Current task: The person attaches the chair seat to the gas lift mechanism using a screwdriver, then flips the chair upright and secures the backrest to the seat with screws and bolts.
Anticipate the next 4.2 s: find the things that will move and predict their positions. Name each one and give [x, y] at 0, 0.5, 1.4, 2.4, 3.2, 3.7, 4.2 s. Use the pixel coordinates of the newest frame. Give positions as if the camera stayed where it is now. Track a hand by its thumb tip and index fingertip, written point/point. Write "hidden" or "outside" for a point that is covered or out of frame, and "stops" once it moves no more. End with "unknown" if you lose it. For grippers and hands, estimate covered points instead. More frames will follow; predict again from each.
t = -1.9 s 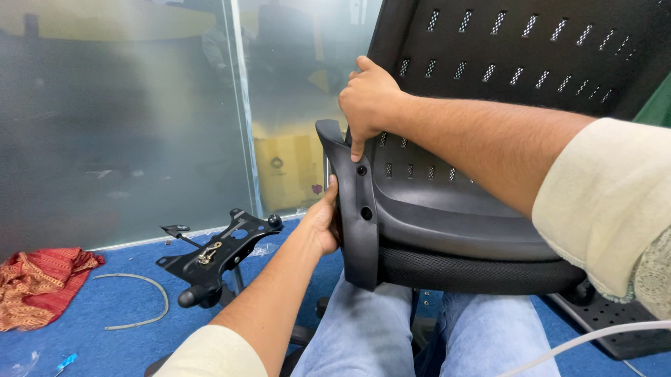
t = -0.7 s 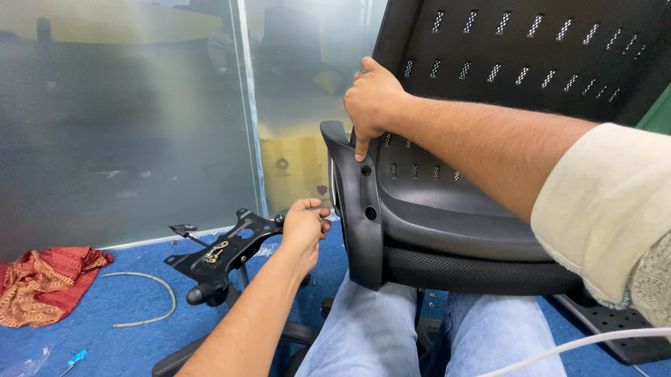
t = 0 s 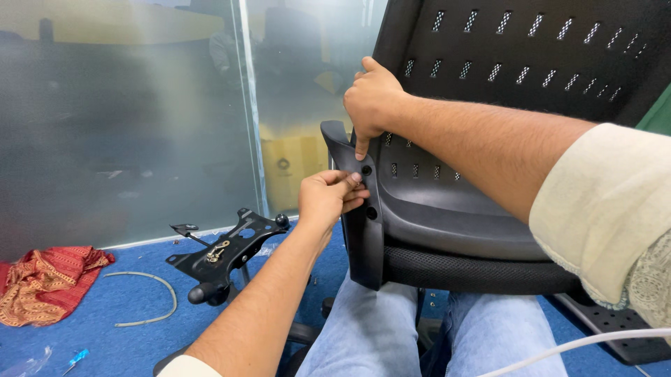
left hand: [358, 175]/[359, 178] [366, 173]/[362, 168] [363, 175]/[337, 175] [363, 174]/[335, 184] [358, 176]/[345, 179] [356, 176]/[345, 180] [363, 176]/[347, 185]
right hand: [365, 163]/[373, 119] [364, 164]/[371, 120] [363, 167]/[368, 121] [359, 166]/[366, 124] [347, 149]/[356, 123] [348, 126]/[348, 105] [371, 135]/[371, 131]

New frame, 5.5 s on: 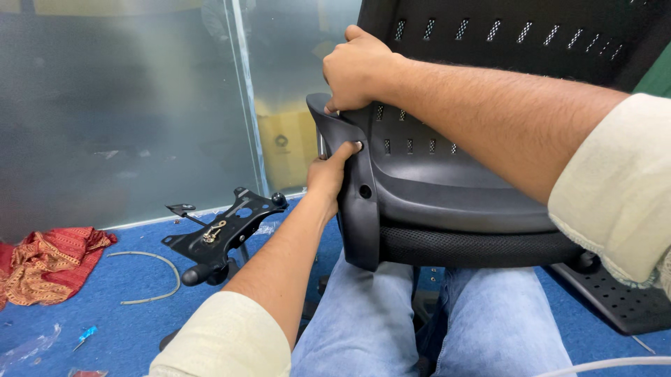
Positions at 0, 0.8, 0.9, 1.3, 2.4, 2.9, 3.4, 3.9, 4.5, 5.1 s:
black office chair seat with backrest and armrests: [467, 168] [465, 133] [469, 132] [470, 130] [473, 131] [470, 130] [472, 130] stops
small metal screw: hidden [361, 144] [361, 142] [361, 141] [362, 137] [376, 149] [379, 146] hidden hidden hidden
left hand: [357, 145]/[346, 153] [354, 145]/[362, 143] stops
right hand: [331, 117]/[352, 93] [362, 113]/[359, 104] [365, 135]/[362, 126] [365, 143]/[365, 142] [365, 146]/[373, 142] [383, 151]/[380, 147] [387, 147]/[385, 149] [534, 213]/[521, 229] [474, 197]/[437, 221] [468, 198]/[439, 218]

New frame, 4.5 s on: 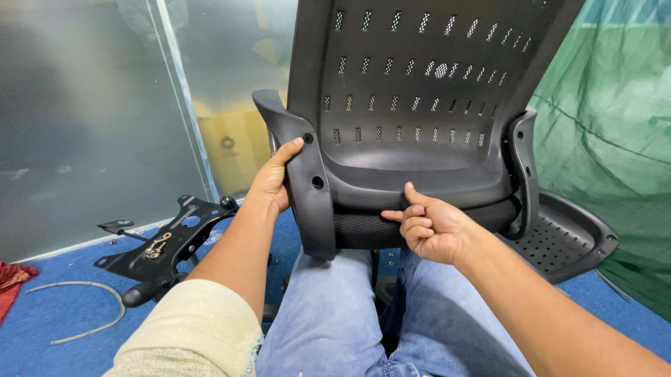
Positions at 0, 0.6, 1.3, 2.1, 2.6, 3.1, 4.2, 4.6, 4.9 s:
small metal screw: hidden hidden [389, 205] [363, 186] [356, 168] [319, 142] [307, 139] [301, 144] [301, 144]
left hand: [300, 141]/[311, 139] [297, 141]/[310, 142] [297, 140]/[311, 140] [302, 141]/[313, 141] [301, 142]/[312, 141] [301, 141]/[312, 142] [299, 141]/[314, 144] [257, 156]/[270, 148] [291, 151]/[304, 152]
right hand: [411, 184]/[382, 210] [407, 187]/[385, 207] [382, 208]/[372, 204] [364, 187]/[364, 193] [360, 168]/[359, 168] [324, 149]/[326, 146] [317, 139]/[326, 144] [219, 194]/[227, 188] [161, 289]/[150, 266]

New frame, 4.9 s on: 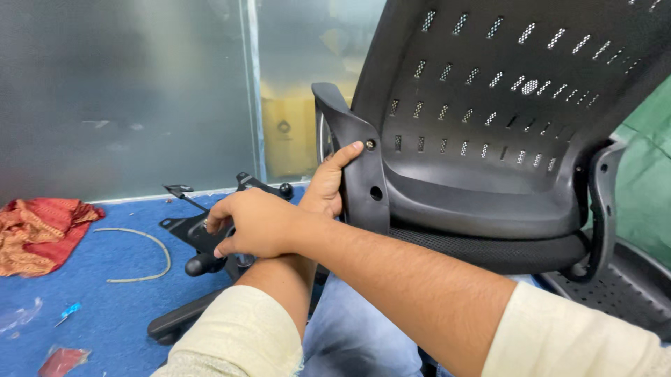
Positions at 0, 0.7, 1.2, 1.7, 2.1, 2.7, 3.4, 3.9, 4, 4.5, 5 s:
black office chair seat with backrest and armrests: [480, 136] [455, 133] [454, 128] [480, 136] [492, 142] stops
small metal screw: [370, 145] [370, 145] [370, 145] [370, 145] [370, 145] [370, 145] [393, 138] stops
black-handled screwdriver: hidden hidden [276, 186] [410, 223] [473, 221] [441, 193] [441, 184] [434, 182] [433, 182] [437, 173] [438, 173]
left hand: [360, 144]/[370, 146] [338, 147]/[345, 147] [312, 150]/[327, 148] [361, 139]/[375, 143] [377, 137]/[389, 141] stops
right hand: [219, 258]/[212, 233] [223, 268]/[192, 265] [312, 151]/[307, 158] [451, 263]/[401, 238] [492, 254]/[471, 245] [462, 203]/[446, 200] [454, 206]/[458, 182] [443, 198]/[452, 179] [449, 187]/[447, 184] [451, 205]/[454, 173] [448, 197]/[460, 163]

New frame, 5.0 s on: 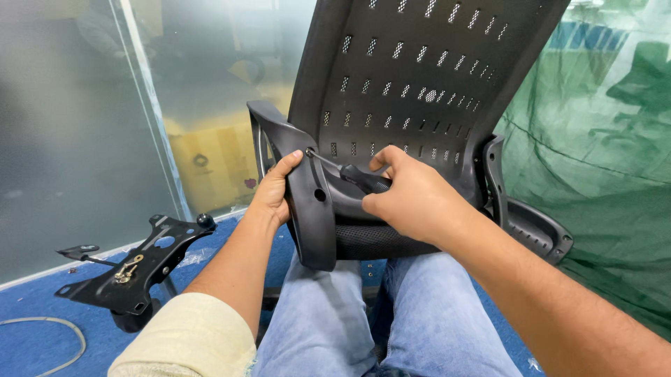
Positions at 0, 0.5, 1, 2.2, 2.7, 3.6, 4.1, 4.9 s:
black-handled screwdriver: [353, 175] [350, 174] [349, 178] [354, 182] [347, 194] [351, 186] [350, 185] [355, 187]
right hand: [365, 193]/[370, 163] [362, 180]/[356, 184] [359, 197]/[365, 186] [372, 176]/[359, 196] [360, 198]/[351, 221] [370, 194]/[370, 205] [361, 182]/[344, 200] [375, 185]/[363, 203]

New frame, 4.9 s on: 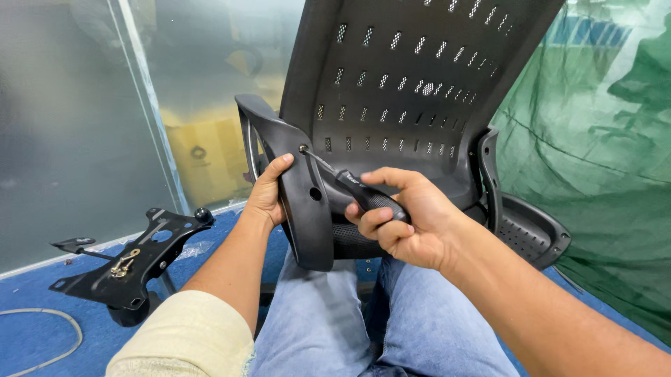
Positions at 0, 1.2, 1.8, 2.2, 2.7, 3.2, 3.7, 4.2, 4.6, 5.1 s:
right hand: [371, 181]/[358, 200] [356, 177]/[333, 195] [363, 186]/[347, 204] [359, 198]/[360, 193] [363, 200]/[368, 185] [359, 190]/[357, 209] [364, 181]/[344, 203] [362, 186]/[356, 208] [363, 199]/[366, 203] [370, 175]/[356, 195]

